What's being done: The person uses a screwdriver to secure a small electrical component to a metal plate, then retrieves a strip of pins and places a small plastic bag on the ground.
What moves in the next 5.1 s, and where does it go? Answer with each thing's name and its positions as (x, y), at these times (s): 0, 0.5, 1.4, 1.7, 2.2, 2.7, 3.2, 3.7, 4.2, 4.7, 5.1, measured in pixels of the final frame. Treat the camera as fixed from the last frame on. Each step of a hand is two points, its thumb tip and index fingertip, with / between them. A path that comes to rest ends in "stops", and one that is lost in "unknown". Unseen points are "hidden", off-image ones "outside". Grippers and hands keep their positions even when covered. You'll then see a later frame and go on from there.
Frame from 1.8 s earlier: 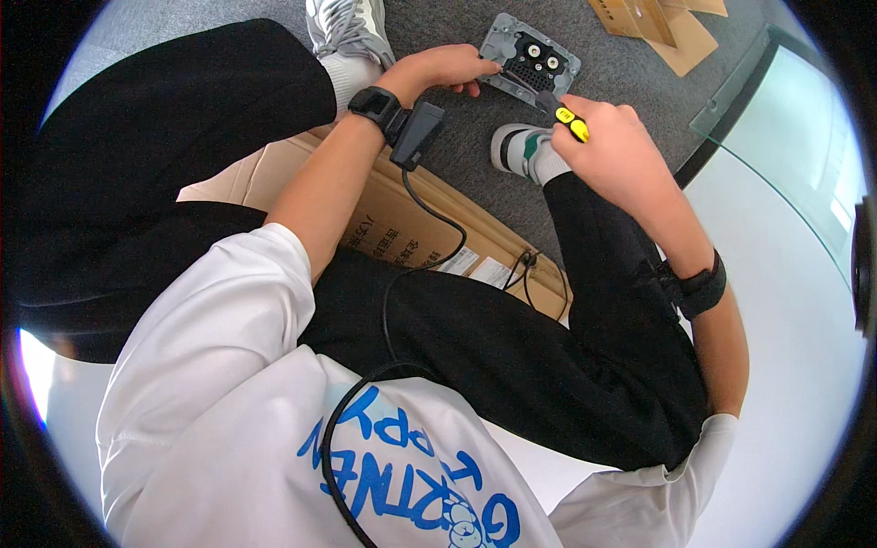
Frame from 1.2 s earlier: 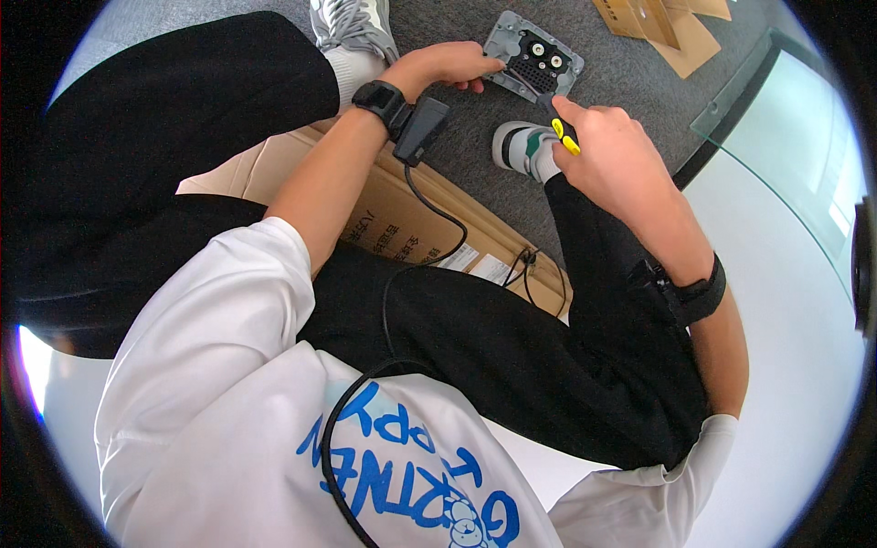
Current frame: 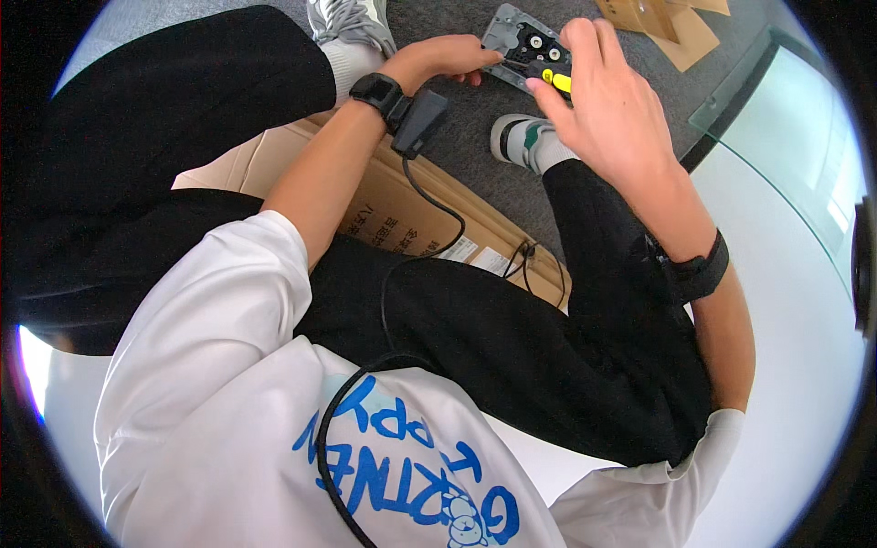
black and yellow screwdriver: (547, 74) (551, 55) (553, 62) (551, 56) (547, 74) (540, 64) (538, 50) (556, 58) (554, 58) (547, 55) (545, 48)
left hand: (505, 60)/(477, 74) (506, 59)/(477, 71) (487, 47)/(473, 44) (547, 92)/(566, 59) (555, 101)/(563, 65) (548, 89)/(571, 63) (545, 88)/(574, 59) (533, 79)/(569, 45) (542, 80)/(576, 42) (531, 78)/(553, 62) (541, 95)/(560, 72)
right hand: (544, 74)/(567, 50) (552, 67)/(568, 43) (553, 90)/(573, 57) (553, 93)/(577, 59) (580, 96)/(591, 66) (582, 102)/(582, 65) (574, 90)/(579, 64) (583, 95)/(591, 67) (578, 94)/(581, 66) (588, 105)/(589, 76) (590, 109)/(590, 77)

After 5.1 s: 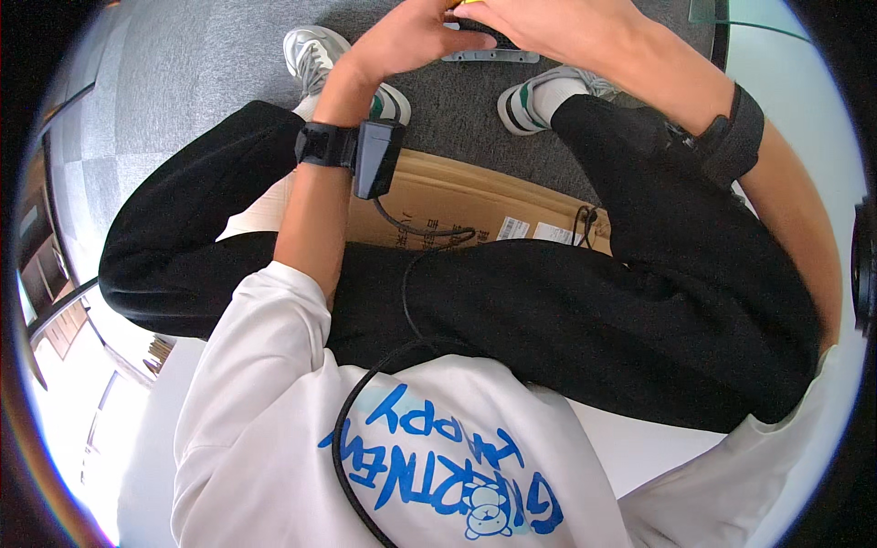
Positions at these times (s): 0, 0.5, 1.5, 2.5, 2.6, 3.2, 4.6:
black and yellow screwdriver: (466, 4) (489, 23) (486, 15) (486, 3) stops
left hand: (492, 45)/(501, 17) (508, 45)/(519, 12) (495, 34)/(508, 12) (491, 30)/(500, 6) (489, 28)/(498, 5) (492, 32)/(507, 1) (494, 35)/(505, 4)
right hand: (544, 33)/(523, 4) (542, 29)/outside (515, 19)/outside (523, 15)/outside (515, 13)/outside (487, 19)/outside (513, 16)/outside

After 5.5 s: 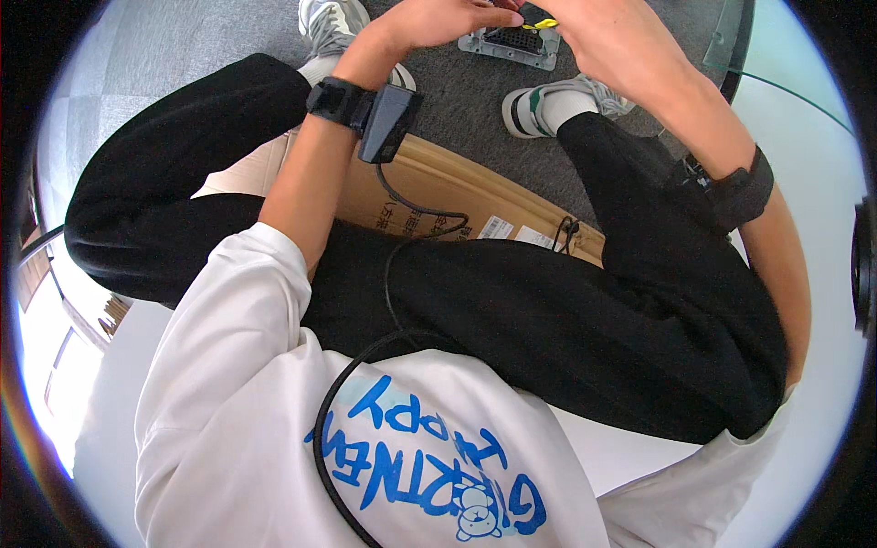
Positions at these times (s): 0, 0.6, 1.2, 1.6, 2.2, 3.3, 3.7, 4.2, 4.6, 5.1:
black and yellow screwdriver: (536, 18) (534, 3) (563, 91) (460, 124) (455, 108) (527, 17) (531, 21) (517, 16) (511, 1) (516, 25)
left hand: (514, 20)/(529, 7) (512, 17)/outside (519, 24)/(532, 9) (462, 97)/(465, 96) (476, 102)/(467, 105) (457, 27)/(474, 24) (458, 27)/(478, 23) (467, 6)/(483, 5) (542, 36)/outside (511, 50)/(526, 9)
right hand: (560, 28)/outside (560, 20)/outside (541, 35)/outside (571, 36)/(570, 5) (576, 50)/(572, 19) (563, 23)/outside (569, 27)/outside (557, 27)/outside (528, 11)/outside (539, 33)/(540, 9)

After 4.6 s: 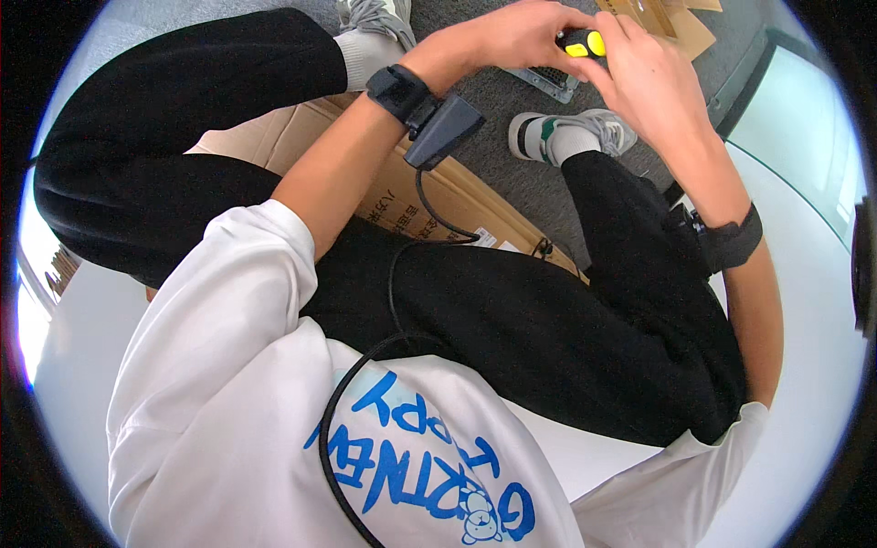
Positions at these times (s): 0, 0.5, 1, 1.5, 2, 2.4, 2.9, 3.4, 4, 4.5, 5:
black and yellow screwdriver: (575, 42) (571, 64) (579, 59) (574, 82) (567, 74) (570, 78) (572, 76) (552, 70) (564, 74) (566, 69) (570, 81)
left hand: (585, 79)/(599, 40) (551, 82)/(573, 48) (507, 63)/(498, 45) (504, 73)/(491, 74) (519, 81)/(506, 66) (516, 81)/(502, 63) (514, 79)/(500, 62) (515, 83)/(504, 76) (517, 82)/(500, 73) stops
right hand: (584, 55)/(605, 34) (588, 77)/(595, 57) (596, 92)/(583, 63) (578, 110)/(591, 83) (597, 98)/(592, 80) (576, 97)/(591, 90) (580, 96)/(591, 88) (571, 102)/(571, 91) (583, 98)/(584, 87) (574, 81)/(577, 67) (571, 90)/(583, 86)

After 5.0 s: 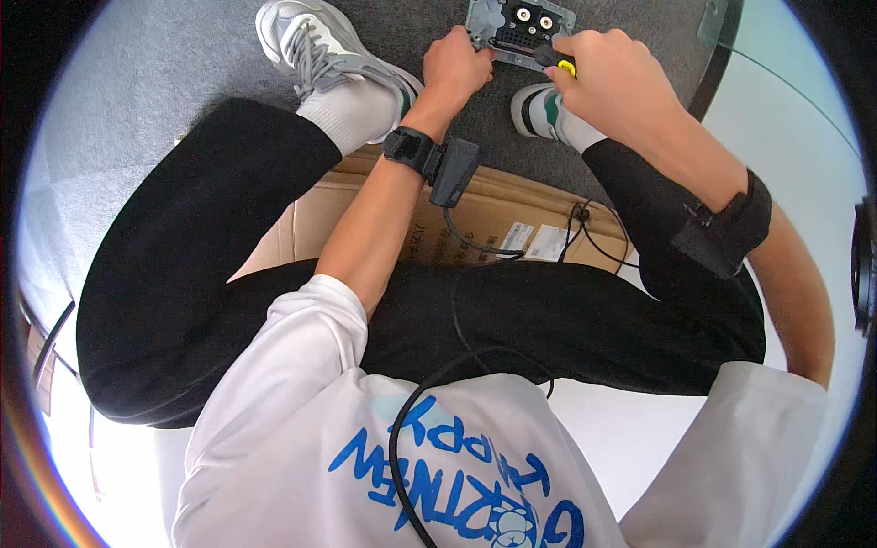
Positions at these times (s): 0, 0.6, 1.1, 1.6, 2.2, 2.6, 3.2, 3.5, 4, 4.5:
black and yellow screwdriver: (554, 59) (533, 47) (541, 53) (536, 53) (541, 52) (622, 56) (608, 82) (613, 83) (599, 82) (594, 81)
left hand: (491, 52)/(469, 52) (493, 56)/(471, 49) (499, 57)/(474, 49) (491, 53)/(474, 59) (490, 48)/(461, 36) (494, 19)/outside (479, 25)/(441, 22) (476, 24)/(438, 23) (482, 26)/(446, 20) (491, 29)/(442, 14)
right hand: (558, 67)/(569, 53) (560, 62)/(548, 33) (571, 68)/(563, 51) (566, 73)/(573, 65) (566, 68)/(562, 55) (630, 75)/(634, 54) (609, 99)/(617, 77) (614, 101)/(625, 71) (603, 97)/(615, 79) (596, 94)/(607, 76)

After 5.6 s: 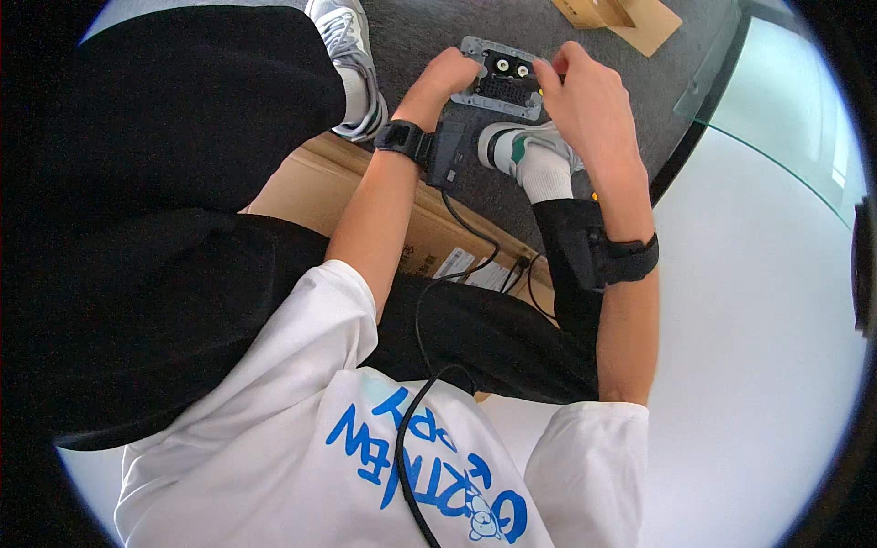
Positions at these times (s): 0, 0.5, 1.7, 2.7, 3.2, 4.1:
black and yellow screwdriver: (540, 85) (548, 76) (546, 70) (548, 78) (542, 76) (557, 77)
left hand: (482, 69)/(463, 68) (475, 58)/(465, 58) (538, 93)/(550, 74) (534, 96)/(545, 80) (531, 102)/(542, 84) (545, 97)/(565, 71)
right hand: (540, 64)/(555, 70) (573, 45)/(585, 56) (541, 67)/(565, 45) (564, 80)/(572, 62) (555, 86)/(565, 58) (564, 84)/(575, 52)

